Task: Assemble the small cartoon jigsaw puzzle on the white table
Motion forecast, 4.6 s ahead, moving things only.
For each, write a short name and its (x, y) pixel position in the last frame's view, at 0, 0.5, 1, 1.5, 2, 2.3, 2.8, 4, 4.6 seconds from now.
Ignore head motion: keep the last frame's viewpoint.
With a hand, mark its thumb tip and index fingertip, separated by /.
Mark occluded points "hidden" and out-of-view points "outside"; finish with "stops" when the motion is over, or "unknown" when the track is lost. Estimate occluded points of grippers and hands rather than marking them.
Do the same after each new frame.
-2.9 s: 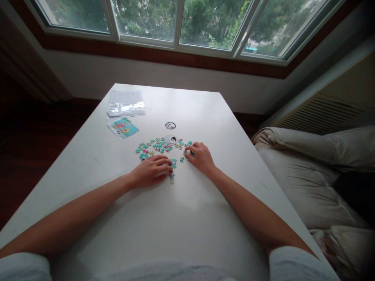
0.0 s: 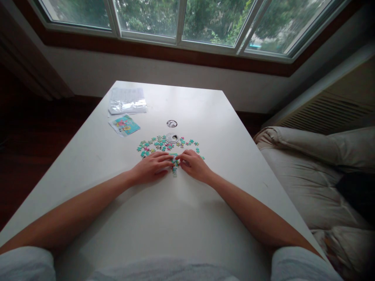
left hand: (167, 171)/(174, 167) (167, 170)/(174, 167) (167, 170)/(174, 167) (167, 171)/(174, 167) (167, 173)/(174, 169) (162, 162)/(167, 159) (143, 148)/(143, 150) (146, 160)/(143, 159) (151, 154)/(152, 154)
right hand: (181, 163)/(176, 161) (178, 166)/(175, 163) (178, 166)/(178, 164) (179, 165)/(179, 164) (179, 168)/(179, 166) (180, 164)/(181, 165) (187, 155)/(188, 157) (202, 144)/(201, 146) (201, 144)/(199, 145)

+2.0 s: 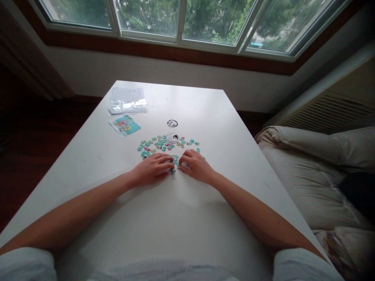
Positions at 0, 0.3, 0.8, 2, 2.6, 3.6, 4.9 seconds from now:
left hand: (168, 173)/(175, 169) (163, 162)/(168, 159) (143, 147)/(144, 149) (147, 160)/(143, 159) (152, 154)/(152, 153) (160, 158)/(162, 157) (165, 174)/(174, 168)
right hand: (179, 168)/(180, 166) (181, 164)/(182, 165) (187, 154)/(188, 157) (203, 144)/(202, 146) (202, 144)/(199, 145) (198, 145)/(198, 143) (176, 163)/(176, 163)

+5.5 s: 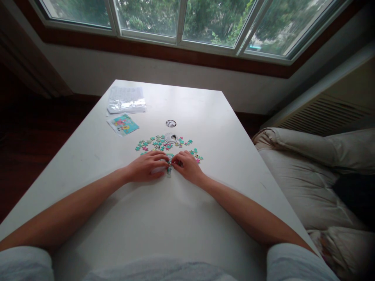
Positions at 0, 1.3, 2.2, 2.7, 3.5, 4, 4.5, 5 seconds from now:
teal patterned puzzle piece: hidden (180, 165) (173, 165) (171, 167) hidden hidden hidden hidden
right hand: (172, 163)/(172, 165) (181, 163)/(182, 160) (173, 169)/(173, 163) (171, 170)/(172, 166) (180, 160)/(179, 161) (194, 156)/(198, 158) (186, 158)/(186, 156) (184, 161)/(181, 159)

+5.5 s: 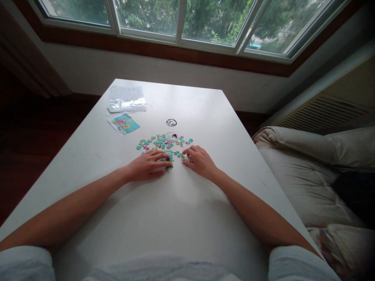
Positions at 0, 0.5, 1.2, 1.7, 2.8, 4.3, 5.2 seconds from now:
left hand: (164, 172)/(173, 166) (163, 172)/(173, 166) (163, 172)/(173, 166) (163, 172)/(173, 166) (164, 173)/(174, 166) (154, 149)/(154, 149) (163, 155)/(162, 155)
right hand: (184, 162)/(183, 156) (183, 163)/(184, 161) (183, 163)/(183, 161) (176, 164)/(175, 159) (174, 164)/(174, 158) (175, 162)/(175, 160) (171, 159)/(171, 156)

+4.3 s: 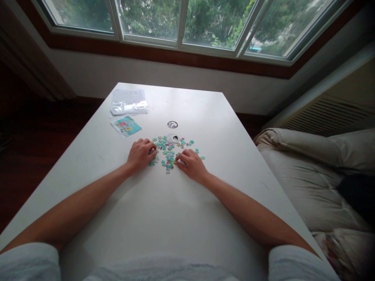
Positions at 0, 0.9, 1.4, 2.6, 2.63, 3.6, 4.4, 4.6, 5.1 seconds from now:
partly assembled puzzle section: (169, 162) (169, 162) (169, 162) (173, 158) (173, 158) (173, 154) stops
left hand: (156, 150)/(156, 150) (165, 156)/(164, 156) (164, 157)/(166, 153) (172, 159)/(175, 148) (171, 158)/(174, 147) (171, 159)/(175, 151) (169, 161)/(176, 154) stops
right hand: (176, 163)/(176, 161) (173, 160)/(173, 157) (172, 153)/(171, 153) (184, 154)/(183, 155) (184, 155)/(183, 156) (187, 149)/(188, 150) (181, 148)/(181, 150) (183, 150)/(182, 150) (183, 151)/(181, 151)

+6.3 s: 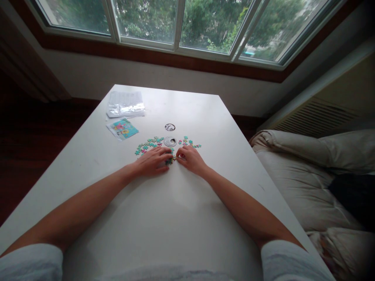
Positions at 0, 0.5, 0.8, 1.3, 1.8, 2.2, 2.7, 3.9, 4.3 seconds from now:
left hand: (168, 167)/(175, 158) (169, 168)/(175, 158) (160, 153)/(162, 147) (148, 152)/(143, 153) (153, 152)/(151, 152) (156, 154)/(158, 155) (158, 157)/(159, 156) (165, 156)/(167, 156) (159, 154)/(162, 155)
right hand: (178, 158)/(178, 158) (178, 158)/(178, 157) (181, 154)/(180, 156) (187, 147)/(187, 150) (190, 148)/(190, 150) (186, 152)/(186, 154) (185, 153)/(185, 156) (176, 157)/(176, 159) (179, 157)/(179, 159)

